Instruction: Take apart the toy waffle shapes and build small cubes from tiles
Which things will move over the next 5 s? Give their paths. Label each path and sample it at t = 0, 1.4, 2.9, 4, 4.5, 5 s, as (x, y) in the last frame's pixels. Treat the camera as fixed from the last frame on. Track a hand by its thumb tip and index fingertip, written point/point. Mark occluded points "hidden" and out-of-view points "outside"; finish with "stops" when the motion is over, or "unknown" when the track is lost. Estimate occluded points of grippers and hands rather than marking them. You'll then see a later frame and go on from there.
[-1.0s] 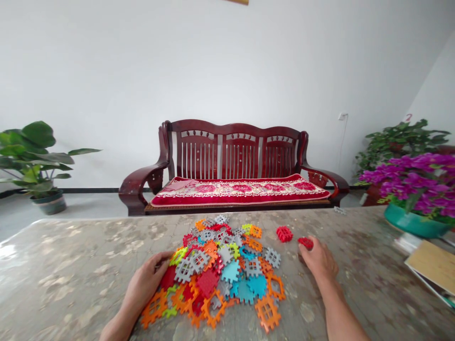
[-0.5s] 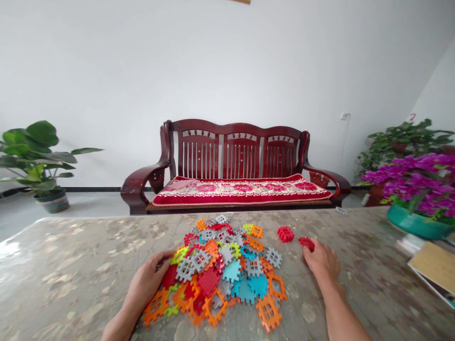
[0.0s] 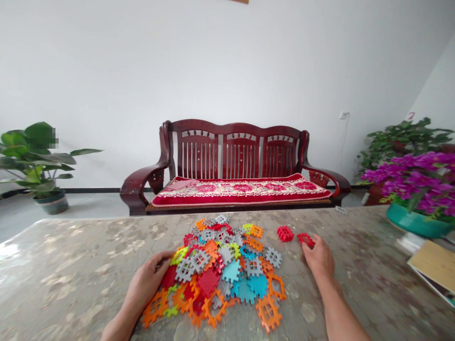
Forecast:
red lattice waffle tile: (306, 240) (288, 228) stops
right hand: (305, 242)/(312, 235) (289, 232)/(295, 225) (287, 232)/(293, 225) (285, 236)/(280, 231) (281, 242)/(273, 238) (264, 247)/(260, 241)

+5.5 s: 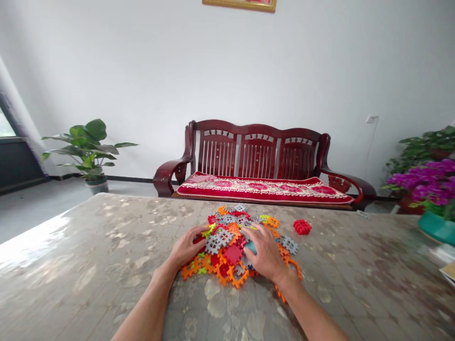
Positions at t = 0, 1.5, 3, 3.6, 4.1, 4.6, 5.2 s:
red lattice waffle tile: hidden (264, 226) (302, 256) (302, 259) (308, 248) (312, 245) (323, 236)
right hand: (248, 247)/(242, 229) (266, 233)/(268, 218) (298, 242)/(296, 236) (303, 255)/(295, 244) (308, 245)/(310, 234) (314, 250)/(315, 235) (320, 241)/(334, 232)

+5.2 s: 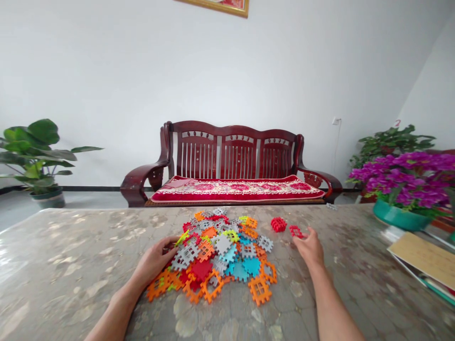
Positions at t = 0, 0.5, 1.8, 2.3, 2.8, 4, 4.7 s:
red lattice waffle tile: (296, 232) (286, 219) (280, 222) stops
solid red waffle tile: (201, 269) (201, 269) (201, 269) (201, 269) (201, 269) (202, 269) (232, 230)
right hand: (294, 236)/(307, 226) (286, 223)/(298, 215) (279, 224)/(289, 214) (282, 220)/(287, 213) (258, 228)/(254, 224) (199, 283)/(205, 268) (240, 231)/(235, 227)

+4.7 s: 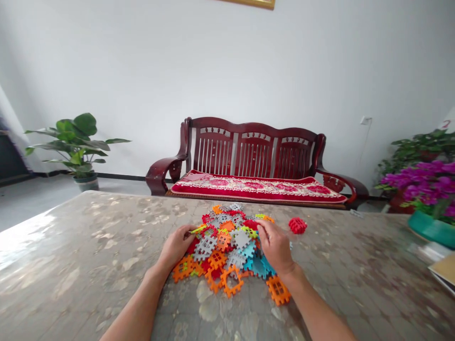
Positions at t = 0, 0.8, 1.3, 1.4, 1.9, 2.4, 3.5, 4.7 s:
solid red waffle tile: (252, 225) (283, 229) stops
right hand: (260, 228)/(255, 223) (290, 233)/(285, 232) (289, 233)/(282, 231) (289, 233)/(282, 231) (289, 234)/(281, 231) (304, 237)/(298, 233) (301, 236)/(292, 231) (294, 238)/(282, 236)

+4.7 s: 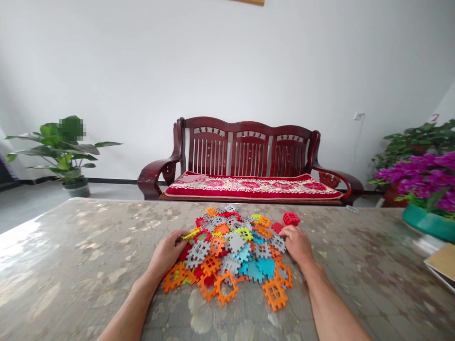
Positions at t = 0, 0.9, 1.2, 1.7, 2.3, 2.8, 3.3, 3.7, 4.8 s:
lime green waffle tile: (191, 234) (191, 234) (191, 234) (190, 233) (189, 232) (179, 228) (187, 234) (184, 237) hidden
left hand: (187, 241)/(192, 236) (188, 240)/(192, 236) (188, 240)/(192, 236) (187, 239)/(191, 236) (184, 238)/(189, 235) (175, 233)/(179, 226) (186, 237)/(191, 232) (190, 236)/(190, 238) (200, 224)/(195, 224)
right hand: (291, 238)/(279, 237) (287, 234)/(276, 229) (279, 231)/(270, 227) (260, 232)/(254, 229) (258, 229)/(254, 225) (261, 227)/(255, 226) (262, 229)/(256, 229) (262, 230)/(256, 229) (268, 230)/(263, 224)

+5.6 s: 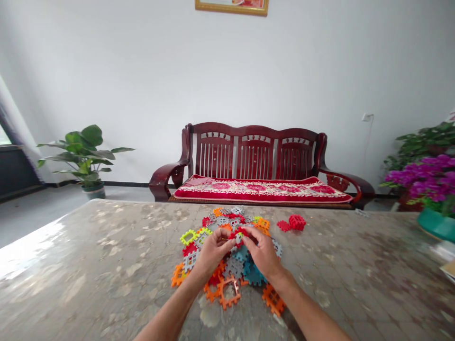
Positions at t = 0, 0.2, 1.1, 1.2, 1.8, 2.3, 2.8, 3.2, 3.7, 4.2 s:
red open-frame waffle tile: (240, 235) (239, 234) (241, 231) (242, 230) (240, 232) (305, 217) (299, 217) (297, 219) stops
left hand: (238, 239)/(231, 240) (237, 239)/(233, 242) (240, 238)/(233, 242) (239, 237)/(233, 243) (238, 237)/(232, 238) (176, 231)/(175, 226) (183, 233)/(184, 231) (183, 233)/(185, 232) (186, 235)/(188, 232) (187, 235)/(190, 233)
right hand: (244, 237)/(238, 229) (244, 238)/(236, 229) (243, 240)/(245, 220) (244, 240)/(245, 221) (243, 241)/(242, 224) (301, 219)/(310, 216) (298, 219)/(307, 213) (299, 220)/(307, 215) (281, 227)/(278, 224) (281, 226)/(278, 226)

